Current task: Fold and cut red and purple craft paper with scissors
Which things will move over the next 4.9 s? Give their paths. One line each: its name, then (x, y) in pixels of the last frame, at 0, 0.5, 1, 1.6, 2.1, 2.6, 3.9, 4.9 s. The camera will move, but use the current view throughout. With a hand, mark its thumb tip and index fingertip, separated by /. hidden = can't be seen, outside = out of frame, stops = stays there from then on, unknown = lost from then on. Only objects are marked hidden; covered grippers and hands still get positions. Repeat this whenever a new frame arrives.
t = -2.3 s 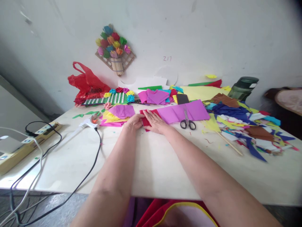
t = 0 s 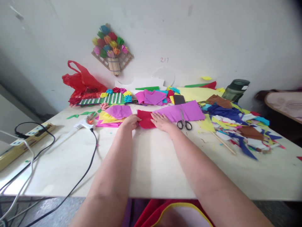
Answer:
right hand: (151, 119)/(151, 113) (149, 121)/(150, 114) (149, 121)/(150, 114) (143, 124)/(143, 116) unknown

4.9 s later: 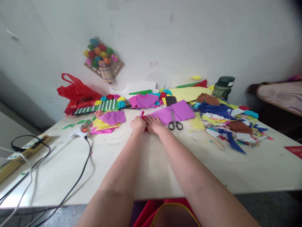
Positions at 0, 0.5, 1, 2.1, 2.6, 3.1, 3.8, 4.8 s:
red craft paper piece: (144, 119) (145, 118) (144, 116) (144, 117) (143, 116) (142, 114) (139, 111) (138, 109)
black-handled scissors: (174, 121) (174, 121) (174, 121) (174, 121) (172, 120) (168, 117) (156, 123) (147, 120)
left hand: (143, 120)/(140, 121) (144, 120)/(140, 120) (142, 117)/(140, 117) (144, 117)/(141, 118) (143, 115)/(141, 116) (143, 113)/(141, 113) (141, 110)/(140, 110) (139, 108)/(138, 108)
right hand: (144, 124)/(144, 118) (144, 124)/(145, 117) (143, 121)/(144, 116) (159, 117)/(161, 116) (171, 125)/(174, 120) (169, 118)/(170, 115) (155, 120)/(157, 128) (148, 116)/(147, 124)

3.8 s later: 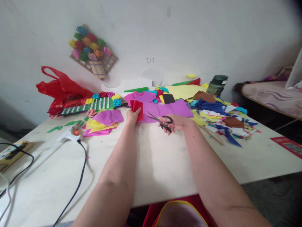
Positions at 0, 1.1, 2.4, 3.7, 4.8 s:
black-handled scissors: (161, 122) (150, 119) stops
right hand: (158, 118)/(159, 126) (149, 114)/(148, 123) (149, 116)/(149, 123) (150, 115)/(149, 122) (149, 117)/(148, 122)

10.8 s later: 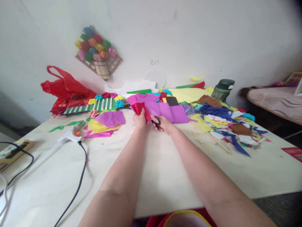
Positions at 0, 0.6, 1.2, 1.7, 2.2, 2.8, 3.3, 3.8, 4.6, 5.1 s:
right hand: (150, 116)/(154, 124) (150, 116)/(153, 122) (152, 114)/(153, 122) (151, 113)/(151, 121) (150, 114)/(152, 121) (148, 115)/(152, 122) (149, 114)/(151, 122) (148, 113)/(150, 119) stops

